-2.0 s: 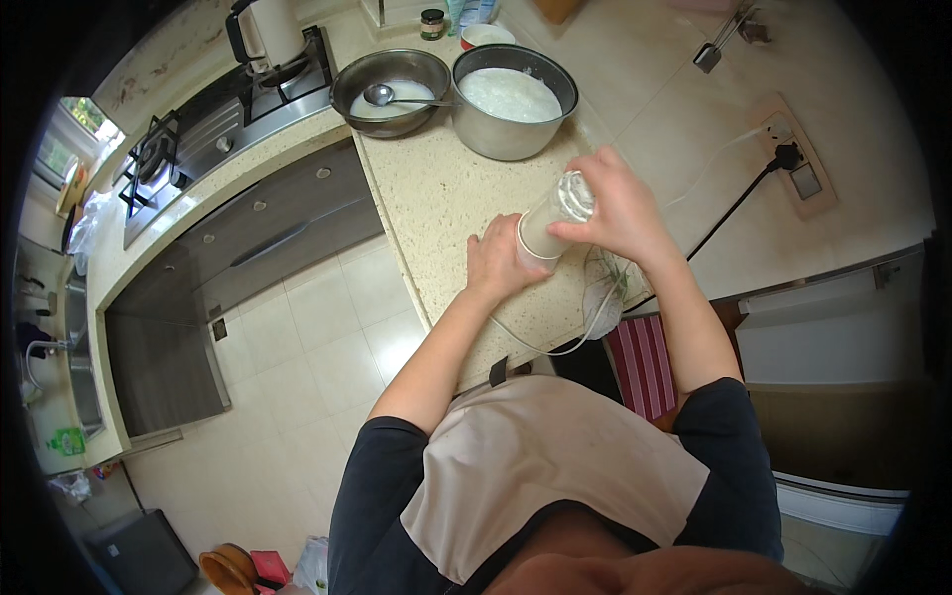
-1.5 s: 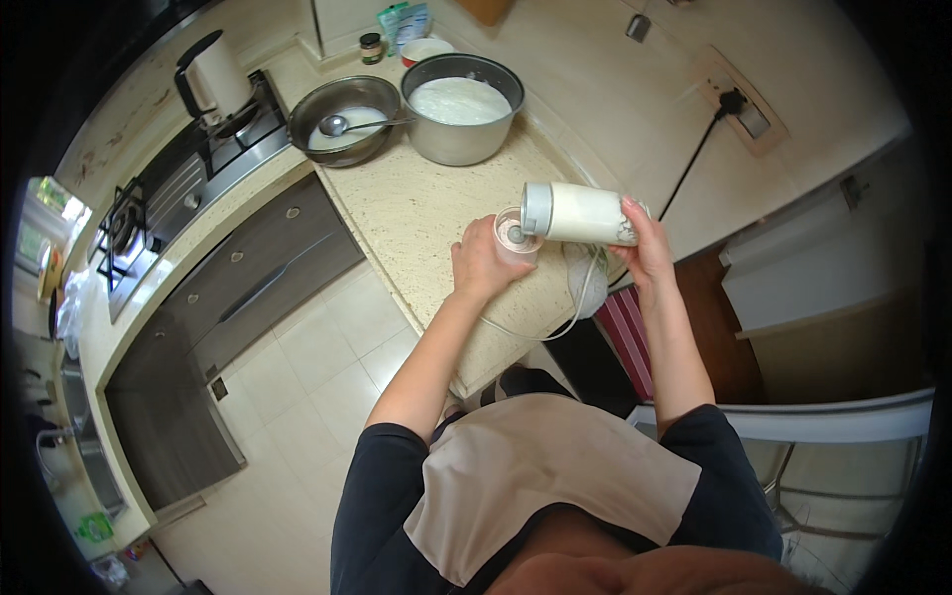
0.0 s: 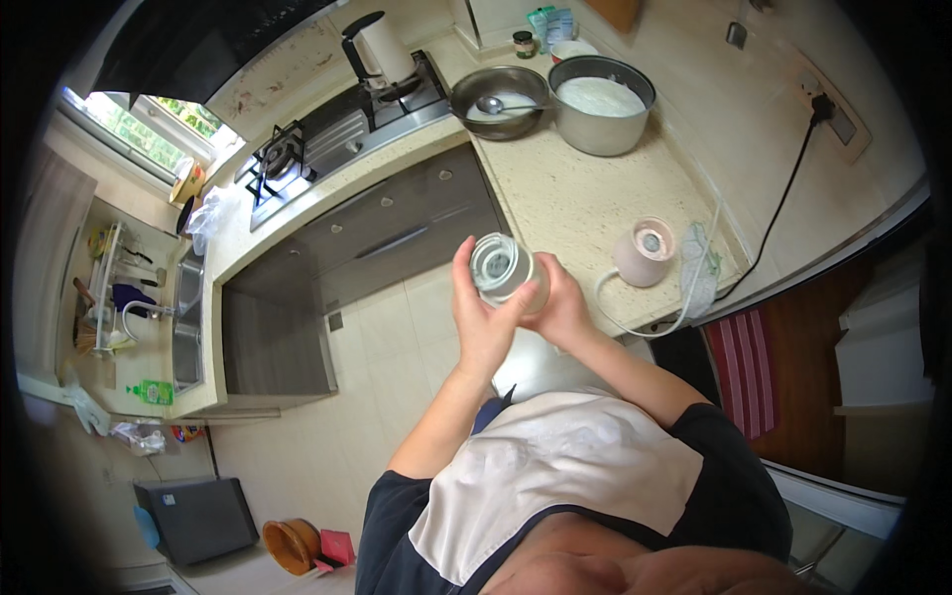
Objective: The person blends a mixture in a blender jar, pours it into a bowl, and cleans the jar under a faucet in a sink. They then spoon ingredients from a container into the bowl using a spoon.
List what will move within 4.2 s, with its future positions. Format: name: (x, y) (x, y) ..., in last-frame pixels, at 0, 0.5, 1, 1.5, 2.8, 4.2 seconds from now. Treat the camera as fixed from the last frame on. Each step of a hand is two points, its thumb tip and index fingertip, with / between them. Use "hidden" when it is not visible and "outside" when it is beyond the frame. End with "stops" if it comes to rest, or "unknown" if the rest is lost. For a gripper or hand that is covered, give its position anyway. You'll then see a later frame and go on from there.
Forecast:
clear blender jar: (524, 284) (413, 255) (456, 153) (497, 96) (561, 118) (627, 107)
grey blender blade lid: (498, 265) (405, 234) (444, 135) (484, 81) (494, 123) hidden
left hand: (537, 288)/(477, 239) (378, 261)/(379, 189) (432, 148)/(445, 96) (481, 82)/(499, 51) (486, 139)/(503, 118) (582, 75)/(595, 77)
right hand: (505, 312)/(528, 258) (409, 293)/(422, 232) (438, 189)/(464, 145) (482, 123)/(513, 98) (533, 128)/(576, 113) (634, 129)/(645, 96)

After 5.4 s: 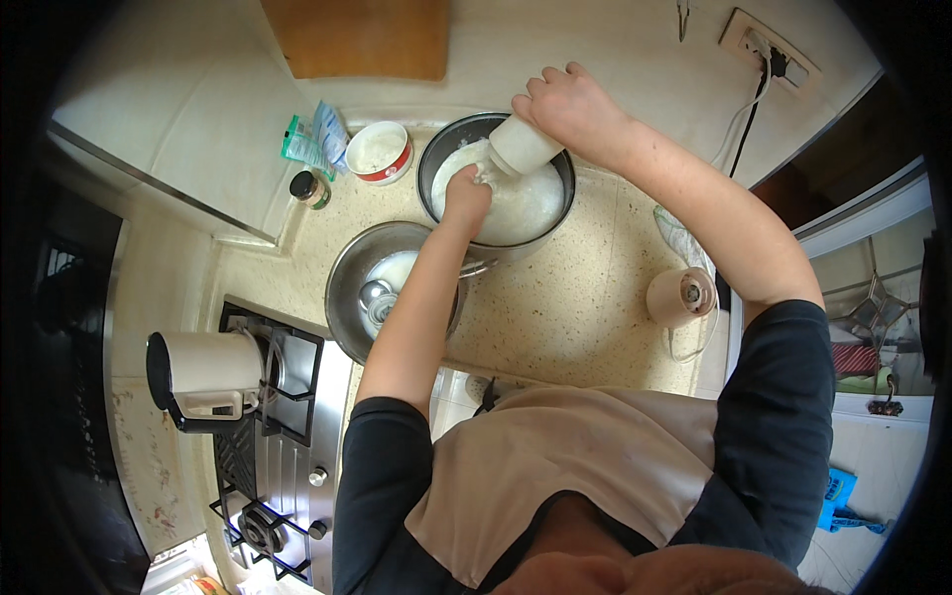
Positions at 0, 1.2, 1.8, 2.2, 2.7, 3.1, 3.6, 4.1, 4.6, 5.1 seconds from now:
clear blender jar: (525, 143) (550, 147) (537, 152) (541, 153) (563, 153) (575, 160) (569, 173) (566, 176) (550, 205) (414, 273)
left hand: (489, 178)/(486, 168) (499, 216)/(508, 201) (475, 211)/(474, 204) (463, 194)/(468, 192) (488, 202)/(511, 183) (469, 188)/(482, 167) (414, 273)/(418, 260) (417, 269)/(420, 263) (381, 249)/(393, 245) (307, 232)/(317, 232)
right hand: (547, 114)/(540, 107) (585, 165)/(575, 125) (572, 140)/(553, 122) (584, 161)/(565, 129) (591, 183)/(589, 135) (590, 196)/(592, 146) (576, 214)/(582, 157) (576, 218)/(580, 156) (558, 243)/(562, 189) (446, 325)/(447, 263)

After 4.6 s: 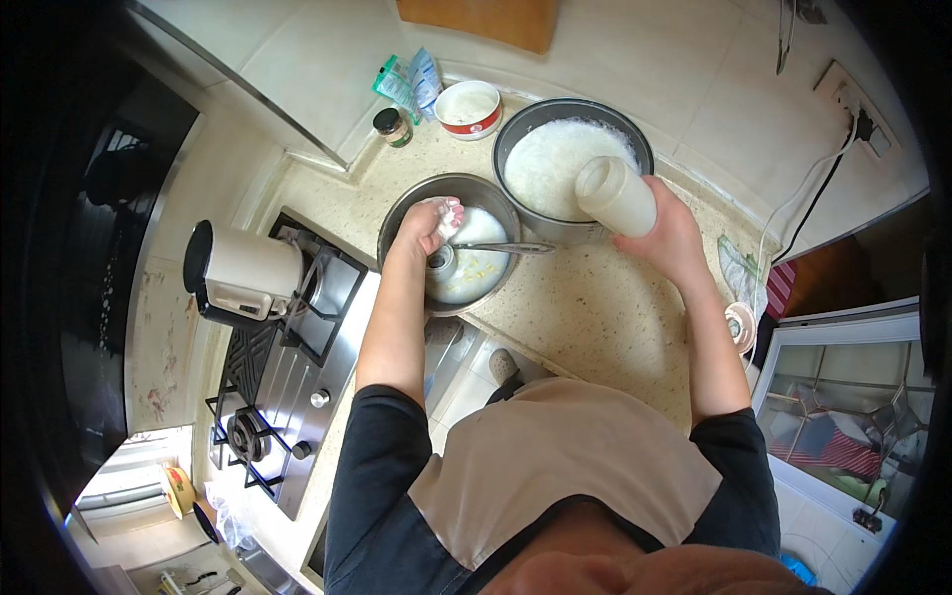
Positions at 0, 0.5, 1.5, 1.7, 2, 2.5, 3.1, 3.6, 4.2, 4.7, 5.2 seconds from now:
clear blender jar: (617, 198) (470, 228) (460, 228) (449, 242) (405, 285) (299, 460) outside outside outside outside outside
left hand: (444, 202)/(456, 202) (376, 163)/(386, 165) (431, 197)/(443, 200) (423, 207)/(433, 211) (373, 252)/(377, 253) (259, 455)/(265, 452) outside outside outside outside outside
right hand: (616, 237)/(632, 187) (488, 285)/(504, 227) (461, 281)/(482, 220) (450, 291)/(470, 234) (407, 333)/(420, 275) (318, 493)/(304, 448) outside outside outside outside outside/(281, 593)

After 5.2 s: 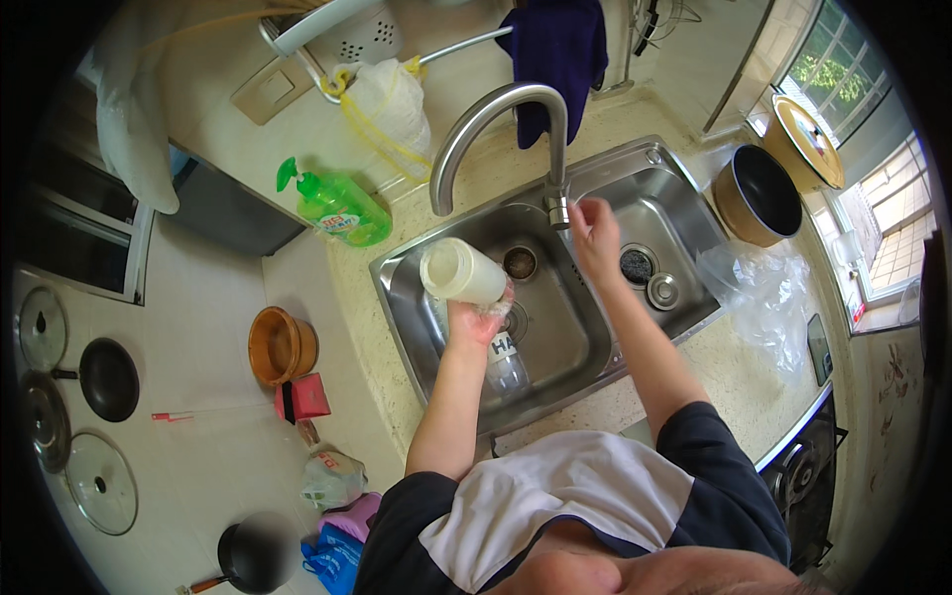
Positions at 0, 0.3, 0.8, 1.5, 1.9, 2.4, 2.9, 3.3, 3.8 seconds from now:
clear blender jar: (464, 274) (467, 262) (465, 265) (479, 272) (487, 276) (472, 275) (464, 271) (454, 280) (529, 295)
left hand: (459, 267)/(484, 264) (449, 266)/(472, 262) (449, 268)/(471, 261) (401, 261)/(410, 254) (455, 234)/(460, 225) (492, 293)/(458, 257) (487, 289)/(446, 253) (476, 300)/(435, 262) (547, 328)/(513, 266)
right hand: (558, 213)/(576, 208) (556, 202)/(571, 227) (541, 230)/(560, 245) (481, 305)/(487, 255) (485, 310)/(488, 261) (472, 308)/(479, 258) (542, 212)/(562, 226) (555, 222)/(575, 230) (527, 335)/(535, 276)

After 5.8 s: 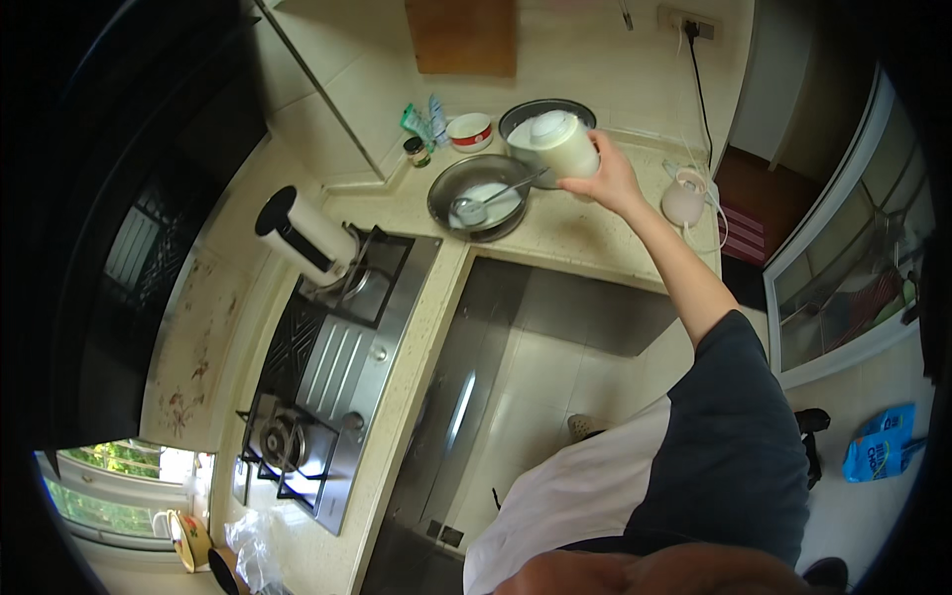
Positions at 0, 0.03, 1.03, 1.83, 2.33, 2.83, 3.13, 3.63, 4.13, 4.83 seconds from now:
clear blender jar: (565, 146) (573, 135) (599, 126) (574, 114) (574, 105) (568, 98) (584, 115) (590, 116) (541, 142) (498, 164)
green-edged dishcloth: (677, 170) (677, 170) (677, 170) (677, 170) (677, 170) (677, 170) (677, 170) (677, 170) (677, 170) (649, 166)
left hand: (330, 580)/(313, 585) (328, 575)/(311, 579) (274, 406)/(256, 401) (316, 391)/(297, 388) (323, 386)/(306, 383) (339, 360)/(320, 353) (358, 332)/(337, 323) (434, 248)/(416, 228) (567, 167)/(532, 129) (534, 182)/(485, 152)
right hand: (559, 192)/(577, 146) (568, 174)/(587, 132) (623, 139)/(611, 107) (576, 98)/(571, 95) (584, 96)/(576, 92) (594, 96)/(576, 79) (604, 127)/(590, 99) (576, 123)/(590, 112) (577, 153)/(571, 129) (646, 173)/(644, 172)

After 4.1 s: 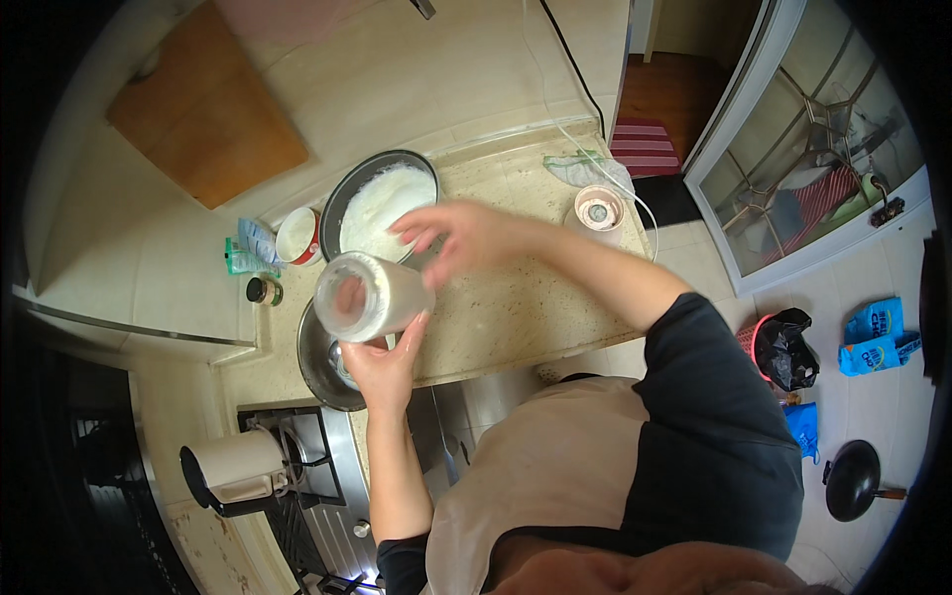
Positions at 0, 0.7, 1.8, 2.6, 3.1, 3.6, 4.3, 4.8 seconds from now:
clear blender jar: (372, 296) (339, 367) (298, 386) (299, 395) (309, 378) (305, 364) stops
grey blender blade lid: (347, 372) (347, 372) (347, 372) (347, 372) (361, 360) (361, 309) (371, 338) (519, 279)
green-edged dishcloth: (583, 168) (524, 161) (496, 290) (461, 308) stops
left hand: (424, 315)/(352, 278) (394, 367)/(317, 351) (333, 372)/(290, 380) (325, 385)/(291, 392) (338, 379)/(298, 374) (334, 367)/(294, 357) (333, 363)/(295, 356) (338, 359)/(301, 352)
right hand: (427, 278)/(404, 228) (524, 168)/(521, 167) (471, 316)/(473, 308) (367, 360)/(377, 357) (368, 374)/(370, 344) (361, 290)/(375, 304) (379, 341)/(378, 304) (523, 292)/(535, 254)

